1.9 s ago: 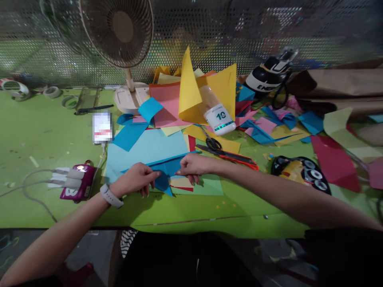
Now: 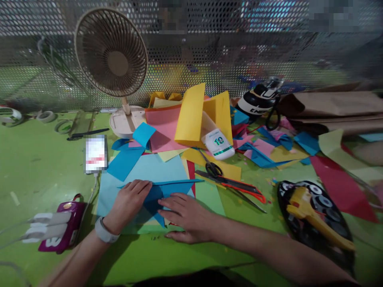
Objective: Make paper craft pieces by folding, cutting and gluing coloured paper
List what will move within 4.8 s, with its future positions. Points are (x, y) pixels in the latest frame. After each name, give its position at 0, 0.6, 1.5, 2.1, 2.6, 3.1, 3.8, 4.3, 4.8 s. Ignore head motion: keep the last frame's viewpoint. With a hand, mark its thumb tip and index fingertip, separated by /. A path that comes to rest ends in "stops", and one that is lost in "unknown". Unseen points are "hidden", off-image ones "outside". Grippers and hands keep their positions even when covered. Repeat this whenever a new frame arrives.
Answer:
left hand: (144, 193)/(153, 185) (146, 195)/(155, 188) (145, 194)/(151, 187) (146, 196)/(151, 190) (146, 199)/(153, 190) (149, 197)/(154, 190) (159, 205)/(155, 198) (157, 211)/(165, 204) (160, 204)/(161, 186)
right hand: (168, 238)/(158, 213) (164, 236)/(157, 219) (166, 238)/(161, 221) (172, 233)/(165, 226) (171, 234)/(166, 222) (173, 225)/(163, 216) (164, 196)/(162, 194) (169, 197)/(166, 195) (174, 209)/(170, 202)

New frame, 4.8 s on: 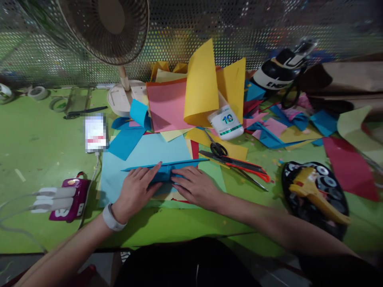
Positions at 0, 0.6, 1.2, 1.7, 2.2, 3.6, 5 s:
left hand: (161, 181)/(162, 164) (162, 177)/(161, 178) (159, 174)/(157, 172) (159, 176)/(161, 172) (170, 207)/(166, 177) (172, 209)/(170, 175) (174, 209)/(168, 176)

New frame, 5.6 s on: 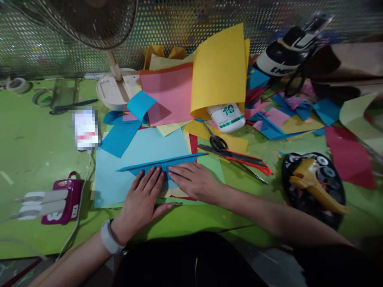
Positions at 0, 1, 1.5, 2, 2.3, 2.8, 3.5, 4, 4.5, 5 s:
folded blue paper piece: (166, 168) (165, 167) (165, 167) (165, 168) (164, 168) (163, 170) (157, 173) (161, 172) stops
left hand: (173, 206)/(165, 174) (173, 206)/(166, 172) (174, 206)/(167, 171) (174, 206)/(168, 172) (174, 207)/(167, 172) (164, 215)/(158, 176) (164, 219)/(155, 180) (163, 220)/(156, 179) (167, 183)/(154, 199) (166, 185)/(149, 198)
right hand: (177, 181)/(168, 174) (176, 180)/(169, 174) (177, 180)/(168, 174) (177, 182)/(166, 175) (174, 186)/(165, 179) (175, 188)/(167, 181) (151, 184)/(167, 187) (160, 187)/(177, 186) stops

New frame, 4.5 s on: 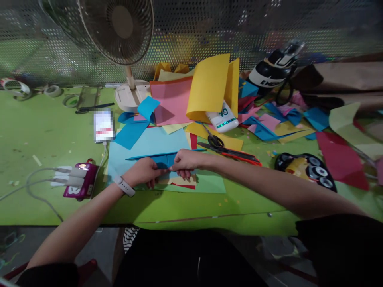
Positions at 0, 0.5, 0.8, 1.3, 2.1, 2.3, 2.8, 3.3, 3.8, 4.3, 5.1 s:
folded blue paper piece: (165, 162) (165, 161) (165, 161) (166, 161) (169, 148) (169, 151) (167, 157) (160, 156) (155, 156) (160, 159) (164, 164)
left hand: (169, 170)/(157, 184) (168, 172)/(153, 183) (157, 173)/(143, 185) (152, 167)/(143, 181) (162, 145)/(162, 153) (172, 146)/(170, 150) (168, 150)/(166, 148) (164, 147)/(161, 144) (160, 147)/(156, 144) (164, 149)/(162, 148) (153, 169)/(162, 163)
right hand: (164, 173)/(178, 174) (163, 174)/(179, 173) (163, 174)/(179, 174) (168, 156)/(175, 160) (181, 147)/(178, 148) (181, 150)/(178, 152) (171, 156)/(179, 163) (167, 164)/(177, 169) (178, 152)/(183, 160) (177, 155)/(175, 152) (174, 149)/(169, 153)

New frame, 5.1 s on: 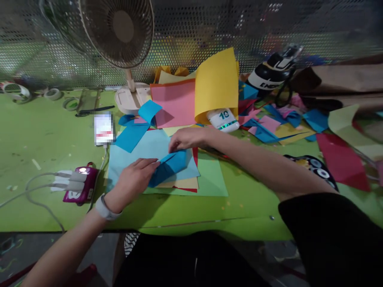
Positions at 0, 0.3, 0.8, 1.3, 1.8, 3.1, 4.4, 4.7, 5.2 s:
left hand: (154, 172)/(163, 166) (153, 172)/(160, 169) (157, 169)/(164, 166) (153, 167)/(159, 159) (154, 168)/(160, 165) (165, 180)/(169, 159) (164, 179)/(172, 163) stops
right hand: (175, 151)/(170, 156) (170, 156)/(166, 157) (179, 167)/(169, 165) (179, 165)/(169, 165) (178, 163)/(169, 166) (174, 162)/(173, 163) (176, 157)/(177, 159) stops

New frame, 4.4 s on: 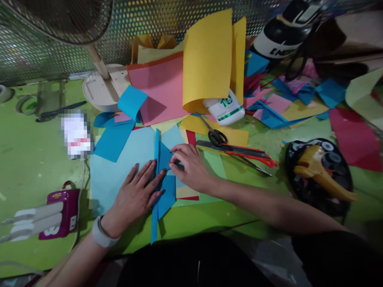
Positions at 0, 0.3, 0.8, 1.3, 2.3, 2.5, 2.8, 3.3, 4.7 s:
left hand: (160, 191)/(166, 171) (160, 191)/(166, 171) (161, 192)/(165, 171) (162, 192)/(165, 171) (164, 182)/(160, 167) (168, 167)/(152, 181) (177, 173)/(157, 183) (176, 175)/(157, 184) (152, 177)/(157, 168)
right hand: (171, 163)/(172, 165) (171, 163)/(172, 164) (171, 164)/(172, 163) (171, 162)/(168, 160) (168, 173)/(182, 167) (168, 173)/(182, 168) (169, 173)/(182, 168) (168, 173)/(182, 169) (168, 165)/(163, 154)

